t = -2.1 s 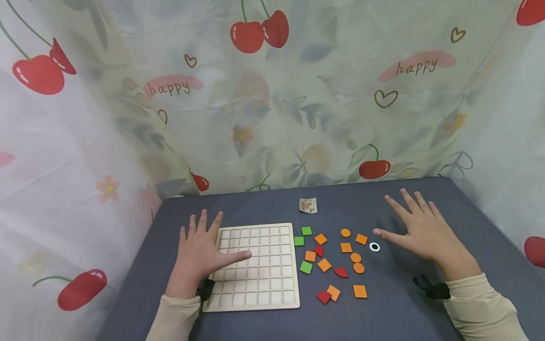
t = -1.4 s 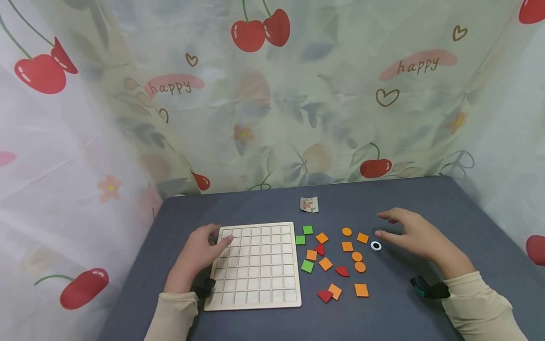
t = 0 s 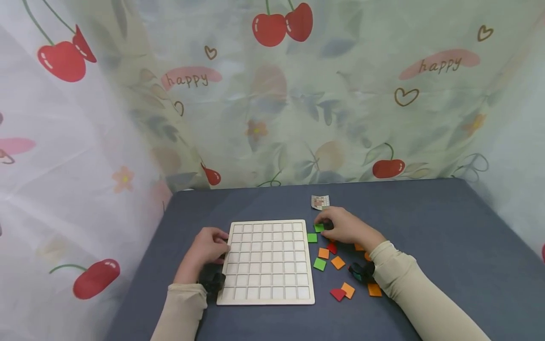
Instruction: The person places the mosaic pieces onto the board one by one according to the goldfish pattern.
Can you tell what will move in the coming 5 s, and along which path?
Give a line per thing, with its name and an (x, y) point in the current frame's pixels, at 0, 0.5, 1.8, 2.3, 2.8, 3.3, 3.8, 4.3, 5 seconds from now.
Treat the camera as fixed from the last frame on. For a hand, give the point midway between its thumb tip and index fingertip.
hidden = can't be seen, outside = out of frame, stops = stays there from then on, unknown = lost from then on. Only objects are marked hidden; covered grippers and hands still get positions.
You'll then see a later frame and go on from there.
green square tile: (319, 227) (319, 227) (299, 244) stops
green square tile: (312, 238) (312, 238) (312, 238) (312, 237) (312, 238) (304, 237) (289, 244) stops
right hand: (316, 227) (316, 226) (296, 244) (308, 235) (309, 236) (301, 236) (286, 243) (289, 242) (313, 255)

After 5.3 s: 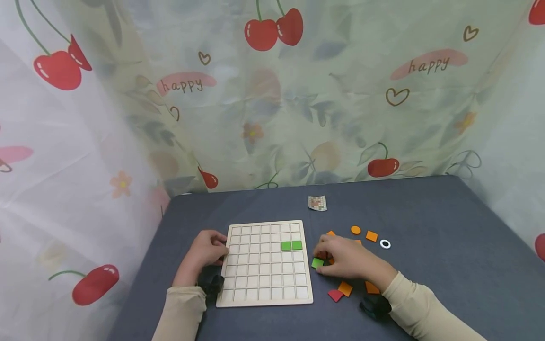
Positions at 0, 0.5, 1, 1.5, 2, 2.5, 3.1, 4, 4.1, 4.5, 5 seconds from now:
green square tile: (317, 263) (317, 267) (316, 266) (298, 243) (287, 235) stops
right hand: (314, 262) (314, 265) (312, 263) (295, 242) (284, 234) (283, 233) (300, 228) (363, 233) stops

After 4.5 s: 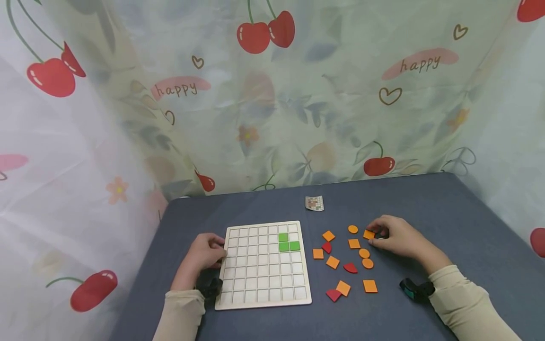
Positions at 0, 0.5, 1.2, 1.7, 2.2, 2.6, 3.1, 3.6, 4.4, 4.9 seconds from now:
orange square tile: (369, 235) (369, 234) (316, 234) (278, 255) (273, 259) stops
orange square tile: (354, 243) (354, 243) (354, 243) (354, 243) (354, 243) (354, 243) (354, 243) (353, 243) (353, 243) (324, 241)
right hand: (363, 234) (364, 232) (315, 234) (278, 253) (275, 257) (274, 256) (298, 246) (343, 237) (344, 240) (318, 240)

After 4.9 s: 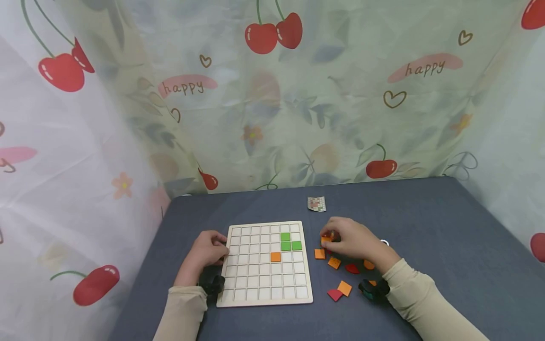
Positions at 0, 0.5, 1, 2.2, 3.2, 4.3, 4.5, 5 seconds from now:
orange square tile: (326, 241) (281, 264) (276, 267) stops
orange square tile: (330, 236) (330, 236) (330, 236) hidden (329, 236) (277, 278) stops
right hand: (320, 240) (278, 262) (273, 266) (298, 241) (324, 236) (275, 277) stops

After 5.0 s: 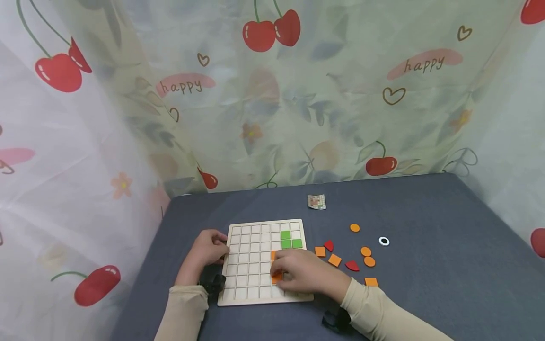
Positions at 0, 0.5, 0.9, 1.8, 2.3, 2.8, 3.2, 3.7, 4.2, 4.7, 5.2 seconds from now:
red quarter-circle tile: (353, 266) hidden hidden (351, 264) (348, 262) (319, 266) (290, 279) stops
right hand: (275, 276) (288, 263) (326, 253) (347, 263) (343, 260) (316, 265) (289, 277) (288, 276) (287, 274) (299, 265) (328, 257)

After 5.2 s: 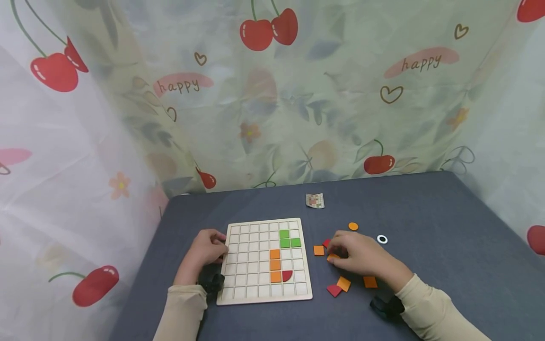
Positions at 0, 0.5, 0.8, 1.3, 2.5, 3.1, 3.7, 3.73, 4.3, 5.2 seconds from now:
orange square tile: (333, 258) (332, 259) (330, 260) (308, 256) (263, 256) stops
orange square tile: (318, 250) (318, 250) (318, 250) (318, 250) (318, 250) (318, 250) (318, 250) (318, 250) (318, 250) (295, 250)
right hand: (326, 256) (331, 259) (330, 258) (308, 255) (265, 254) (267, 253) (276, 245) (279, 244) (312, 248) (293, 249)

